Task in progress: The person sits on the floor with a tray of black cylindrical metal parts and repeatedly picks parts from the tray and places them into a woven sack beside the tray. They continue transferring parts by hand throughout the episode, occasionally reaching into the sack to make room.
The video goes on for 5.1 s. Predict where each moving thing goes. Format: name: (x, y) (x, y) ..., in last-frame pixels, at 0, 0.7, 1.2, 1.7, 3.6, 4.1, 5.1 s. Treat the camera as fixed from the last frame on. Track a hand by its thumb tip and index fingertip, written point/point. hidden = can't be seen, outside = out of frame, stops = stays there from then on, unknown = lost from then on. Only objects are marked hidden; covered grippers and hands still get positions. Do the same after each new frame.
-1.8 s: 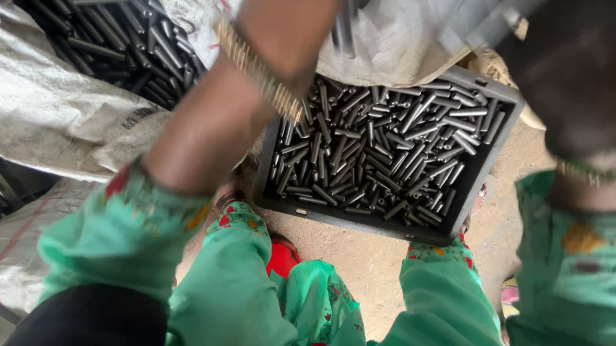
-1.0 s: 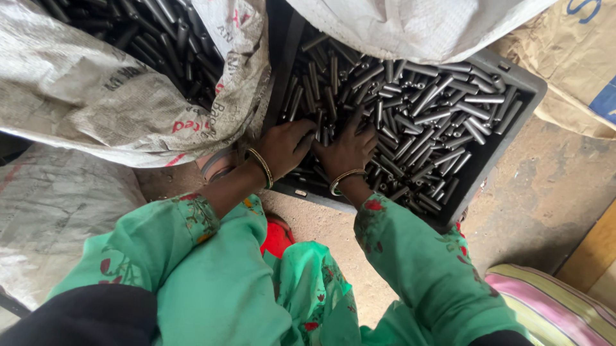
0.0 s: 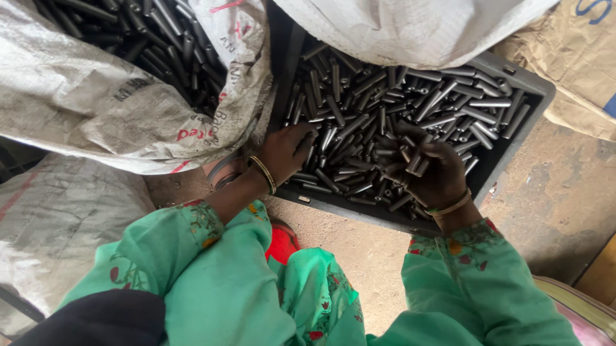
handful of black metal tubes: (408, 157) (475, 118) hidden hidden hidden hidden hidden
left hand: (313, 139)/(313, 129) (317, 114)/(319, 106) outside/(371, 1) (313, 160)/(317, 150) (369, 86)/(378, 56) (309, 163)/(320, 153) (360, 96)/(357, 83)
right hand: (427, 145)/(398, 127) (602, 84)/(481, 90) unknown

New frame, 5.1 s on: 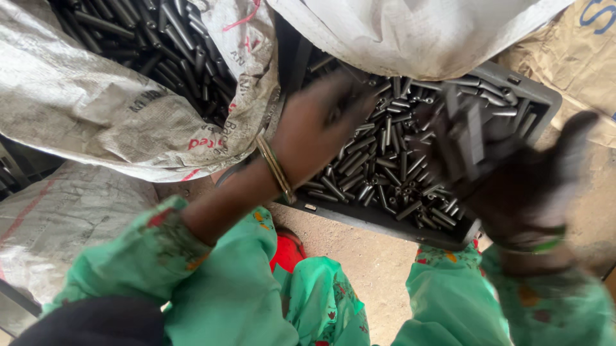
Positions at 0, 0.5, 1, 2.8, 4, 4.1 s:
left hand: (366, 106)/(363, 94) (394, 123)/(395, 96) (337, 147)/(361, 124) (338, 157)/(334, 152) (350, 138)/(358, 148) (353, 140)/(364, 150)
right hand: (601, 120)/(463, 99) (474, 139)/(468, 125) (324, 193)/(361, 151) outside/(553, 52) (350, 173)/(357, 152) (367, 172)/(364, 162)

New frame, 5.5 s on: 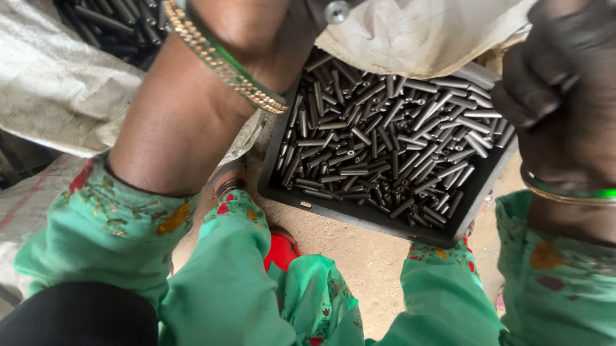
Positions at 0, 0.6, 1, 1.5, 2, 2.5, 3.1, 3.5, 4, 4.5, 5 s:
handful of black metal tubes: hidden hidden hidden hidden hidden (360, 168) (425, 172) (491, 137) hidden hidden hidden
handful of black metal tubes: hidden hidden hidden hidden hidden hidden (337, 121) (366, 134) (338, 29) hidden hidden
right hand: (509, 38)/(511, 63) (433, 102)/(424, 106) (476, 114)/(487, 86) (323, 188)/(339, 137) (324, 173)/(342, 127) (352, 164)/(356, 148) (498, 138)/(426, 129) outside/(515, 94) (571, 92)/(542, 64) (409, 123)/(472, 90) (380, 142)/(412, 111)

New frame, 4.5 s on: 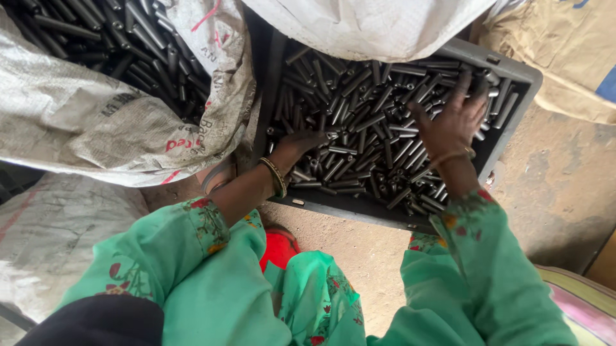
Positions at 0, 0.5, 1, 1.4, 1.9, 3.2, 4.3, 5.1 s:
small bunch of black metal tubes: hidden hidden hidden (315, 150) hidden outside hidden (302, 146)
left hand: (325, 135)/(328, 137) (334, 156)/(330, 150) (309, 177)/(314, 171) (310, 159)/(311, 143) outside outside outside/(440, 6) (320, 114)/(331, 99)
right hand: (404, 108)/(467, 68) (375, 130)/(407, 95) (414, 125)/(398, 123) (495, 110)/(413, 124) outside outside (420, 200)/(432, 192) (291, 124)/(311, 106)

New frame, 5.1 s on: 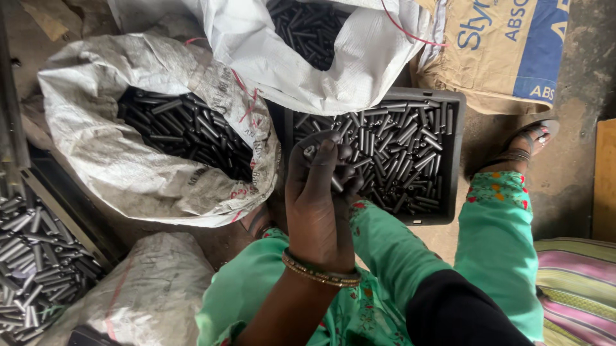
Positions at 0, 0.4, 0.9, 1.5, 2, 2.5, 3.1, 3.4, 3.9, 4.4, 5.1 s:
small bunch of black metal tubes: (322, 163) (313, 161) (316, 153) hidden hidden hidden hidden hidden hidden hidden hidden
handful of black metal tubes: hidden hidden (362, 177) (439, 175) (428, 110) hidden hidden hidden hidden hidden hidden
handful of black metal tubes: hidden hidden hidden hidden hidden hidden hidden hidden hidden (404, 153) (445, 170)
left hand: (328, 145)/(331, 138) (319, 142)/(321, 133) (318, 134)/(318, 130) (381, 113)/(400, 127) (385, 33)/(405, 41) (269, 30)/(273, 10) (342, 120)/(335, 105) (345, 116)/(344, 101) (364, 114)/(353, 100) (389, 105)/(373, 89) (425, 90)/(419, 79)
right hand: (303, 173)/(315, 156) (311, 172)/(316, 160) (373, 155)/(363, 156) (507, 141)/(422, 129) (454, 65)/(412, 71) (426, 93)/(411, 95) (384, 126)/(431, 108) (383, 142)/(412, 120) (382, 144)/(404, 121) (406, 154)/(413, 128) (520, 156)/(457, 122)

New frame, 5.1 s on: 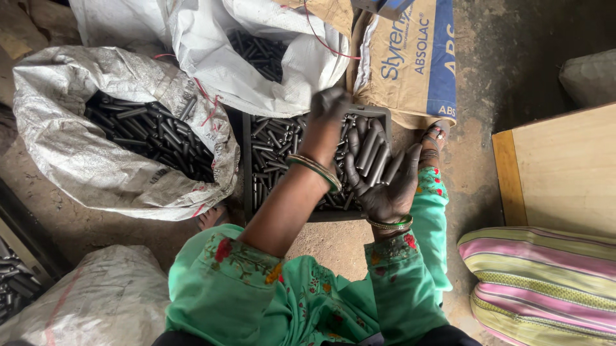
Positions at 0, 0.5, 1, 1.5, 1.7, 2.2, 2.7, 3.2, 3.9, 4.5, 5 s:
handful of black metal tubes: (373, 159) (341, 107) hidden hidden hidden hidden hidden hidden hidden hidden hidden
handful of black metal tubes: hidden hidden hidden hidden hidden (336, 179) (359, 170) (368, 156) hidden hidden hidden
left hand: (349, 94)/(347, 90) (226, 60)/(228, 53) (268, 89)/(271, 83) (268, 103)/(266, 97) (269, 102)/(269, 96) (271, 89)/(274, 86) (264, 73)/(268, 66) (323, 87)/(321, 83) (230, 71)/(233, 64) (254, 91)/(255, 87) (274, 108)/(274, 102)
right hand: (423, 143)/(376, 120) (386, 76)/(330, 80) (361, 128)/(363, 125) (304, 190)/(311, 159) (311, 186)/(307, 166) (333, 169)/(330, 152) (388, 156)/(356, 144) (414, 144)/(369, 128) (369, 39)/(351, 34) (305, 162)/(336, 146) (291, 167)/(309, 144)

